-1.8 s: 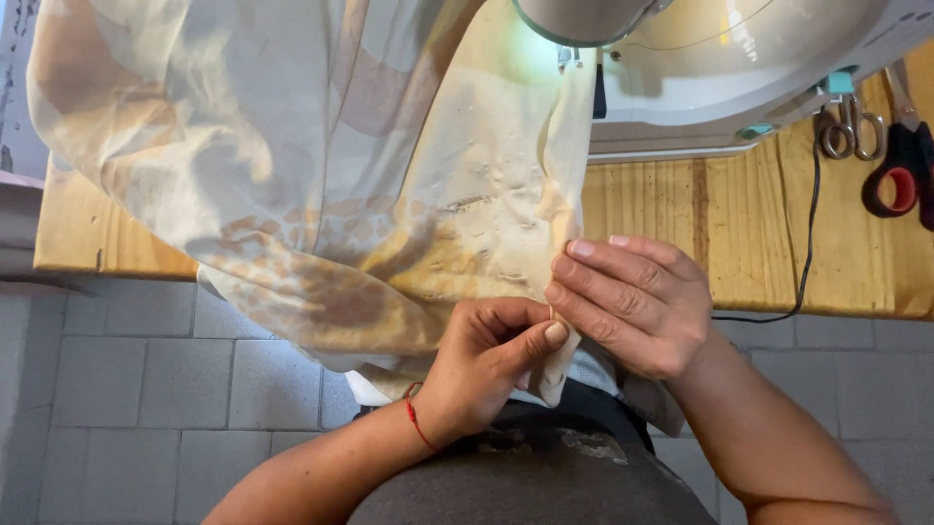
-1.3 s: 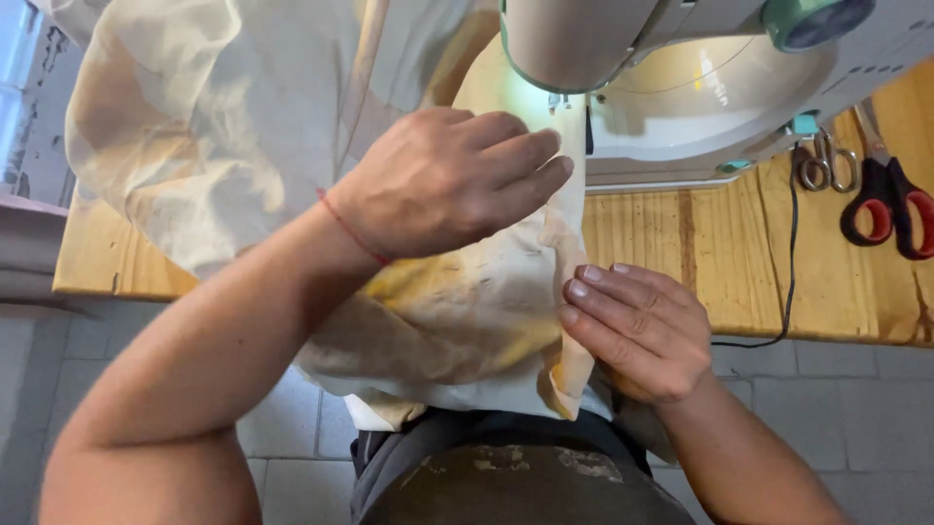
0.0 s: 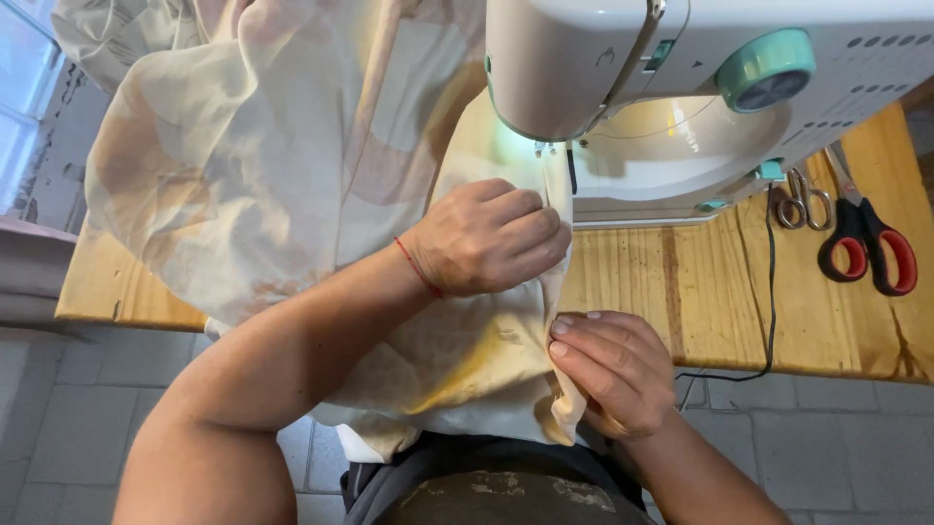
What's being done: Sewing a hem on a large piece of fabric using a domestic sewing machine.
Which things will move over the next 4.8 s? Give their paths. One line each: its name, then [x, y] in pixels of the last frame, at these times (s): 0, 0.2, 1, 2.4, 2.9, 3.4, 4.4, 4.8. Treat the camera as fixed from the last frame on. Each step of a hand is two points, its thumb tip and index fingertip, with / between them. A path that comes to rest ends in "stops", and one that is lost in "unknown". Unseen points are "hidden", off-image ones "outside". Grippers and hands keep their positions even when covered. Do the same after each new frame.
large cream patterned fabric: [336, 211] [336, 207] [325, 183] [327, 188] [325, 187] [326, 191] [333, 203] [335, 201]
left hand: [564, 221]/[548, 237] [566, 225]/[555, 243] [538, 161]/[525, 179] [517, 237]/[548, 178] [511, 239]/[547, 173] [521, 203]/[545, 165] [546, 208]/[538, 227] [548, 223]/[539, 243]
right hand: [558, 383]/[555, 349] [561, 371]/[552, 348] [573, 387]/[583, 352] [554, 391]/[560, 355] [549, 377]/[554, 349] [553, 379]/[560, 347] [563, 374]/[567, 352] [552, 380]/[569, 356]

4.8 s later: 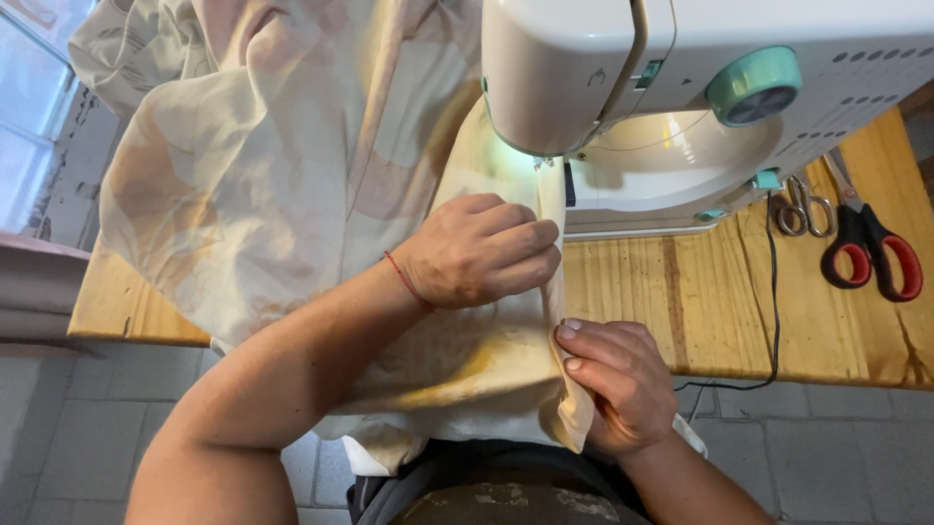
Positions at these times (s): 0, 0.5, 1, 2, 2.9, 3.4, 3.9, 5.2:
left hand: [547, 236]/[540, 256] [548, 234]/[544, 254] [542, 236]/[540, 255] [542, 245]/[576, 243] [572, 248]/[564, 255] [560, 262]/[557, 267] [546, 269]/[542, 281] [568, 262]/[564, 270]
right hand: [554, 392]/[571, 368] [549, 386]/[565, 364] [556, 382]/[580, 366] [565, 383]/[585, 367] [543, 390]/[572, 379] [540, 439]/[564, 388] [527, 415]/[544, 385] [538, 406]/[561, 375]

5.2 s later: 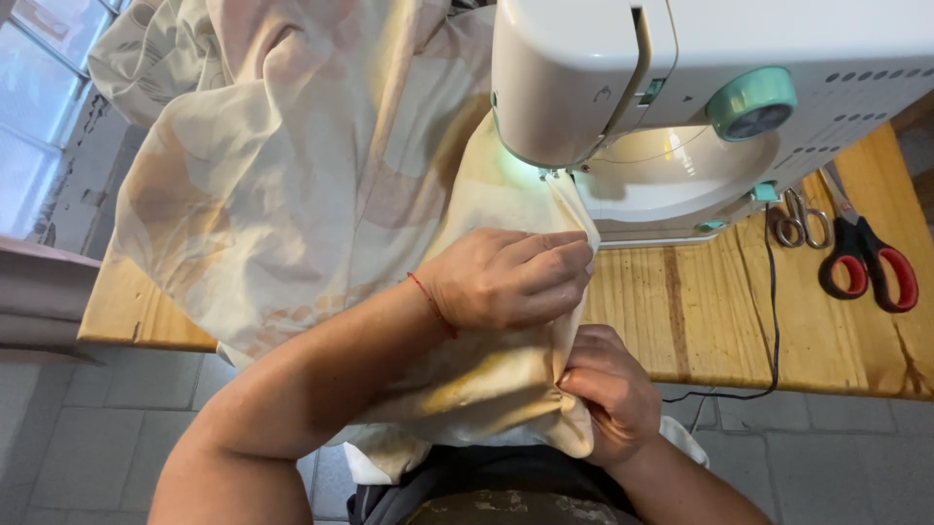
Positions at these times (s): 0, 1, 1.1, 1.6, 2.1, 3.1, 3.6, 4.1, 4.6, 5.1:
left hand: [573, 271]/[569, 279] [547, 298]/[541, 292] [544, 297]/[535, 296] [545, 301]/[548, 294] [555, 306]/[554, 290] [550, 279]/[556, 286] [536, 291]/[550, 286] [537, 294]/[561, 290] [545, 297]/[553, 290] [545, 303]/[547, 295]
right hand: [544, 412]/[566, 382] [532, 410]/[544, 391] [529, 408]/[544, 391] [594, 298]/[583, 286] [554, 318]/[554, 295] [560, 358]/[568, 367] [614, 319]/[592, 322] [576, 293]/[544, 299] [555, 321]/[562, 322] [547, 326]/[553, 332]

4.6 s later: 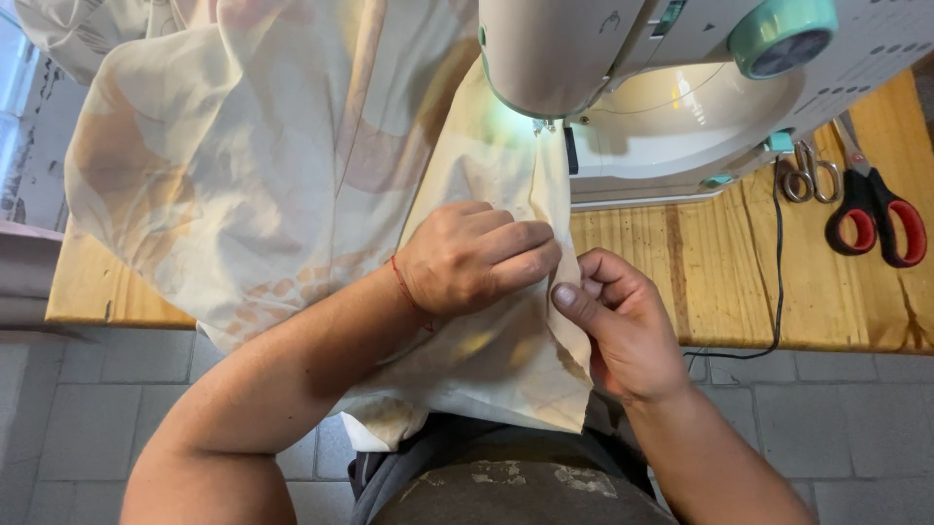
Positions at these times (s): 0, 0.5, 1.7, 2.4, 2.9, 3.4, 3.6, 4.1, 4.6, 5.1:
left hand: [543, 262]/[551, 255] [544, 269]/[545, 260] [540, 199]/[540, 191] [531, 183]/[542, 184] [532, 174]/[544, 175] [534, 174]/[558, 174] [537, 172]/[550, 175] [540, 172]/[543, 183] [542, 175]/[548, 182] [537, 164]/[546, 171]
right hand: [553, 287]/[560, 288] [544, 293]/[551, 298] [537, 299]/[544, 307] [550, 299]/[550, 297] [553, 299]/[545, 290] [553, 300]/[543, 290] [557, 303]/[550, 300] [552, 306]/[554, 309] [551, 308]/[546, 305] [549, 309]/[544, 305]

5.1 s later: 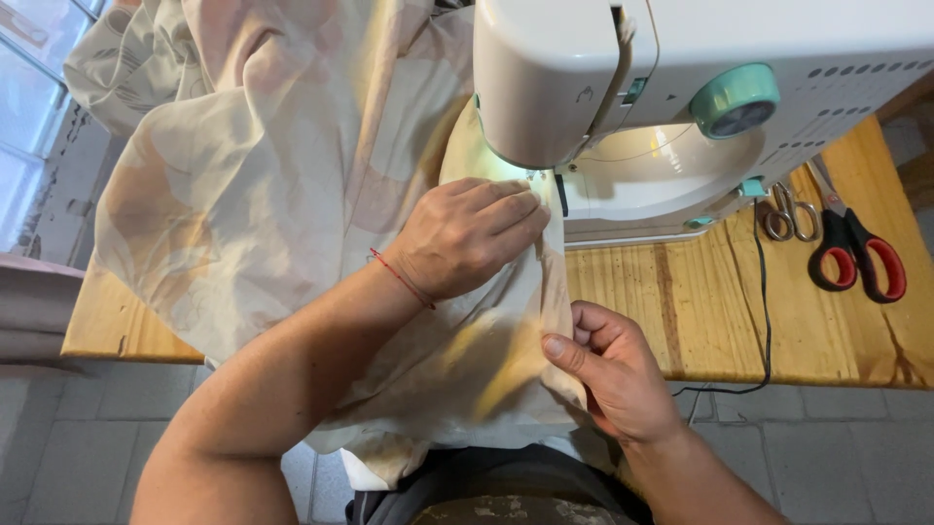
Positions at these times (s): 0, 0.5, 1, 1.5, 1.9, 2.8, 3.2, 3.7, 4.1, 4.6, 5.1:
large cream patterned fabric: [336, 222] [335, 218] [336, 221] [341, 232] [351, 243] [344, 264] stops
left hand: [530, 207]/[538, 213] [535, 209]/[543, 207] [529, 216]/[549, 209] [583, 299]/[581, 295] [568, 292]/[539, 321] [554, 390]/[540, 382] [549, 382]/[543, 359] [539, 387]/[558, 381] [535, 379]/[519, 371] [554, 377]/[516, 371] [547, 374]/[529, 384]
right hand: [545, 342]/[541, 338] [546, 341]/[544, 340] [556, 343]/[558, 352] [552, 363]/[598, 388] [592, 373]/[551, 366] [535, 414]/[558, 426] [578, 379]/[568, 374] [562, 373]/[545, 364] [557, 372]/[558, 391] [552, 374]/[553, 387] [549, 378]/[550, 394]

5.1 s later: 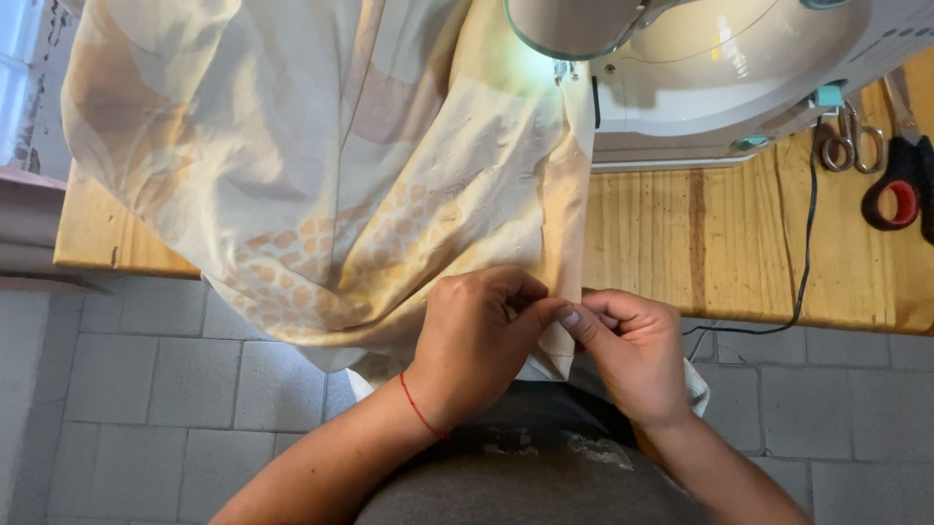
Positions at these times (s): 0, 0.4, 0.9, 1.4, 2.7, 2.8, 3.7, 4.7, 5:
left hand: [560, 304]/[539, 314] [571, 297]/[568, 306] [549, 305]/[554, 276] [542, 302]/[537, 255] [562, 311]/[563, 314] [567, 310]/[568, 315] [551, 305]/[559, 319] [541, 308]/[542, 316] [536, 302]/[538, 327]
right hand: [561, 309]/[560, 325] [569, 315]/[566, 319] [557, 314]/[558, 320] [560, 306]/[565, 313] [570, 309]/[581, 311] [569, 313]/[577, 312] [573, 307]/[589, 301] [590, 291]/[591, 289] [589, 302]/[599, 294]

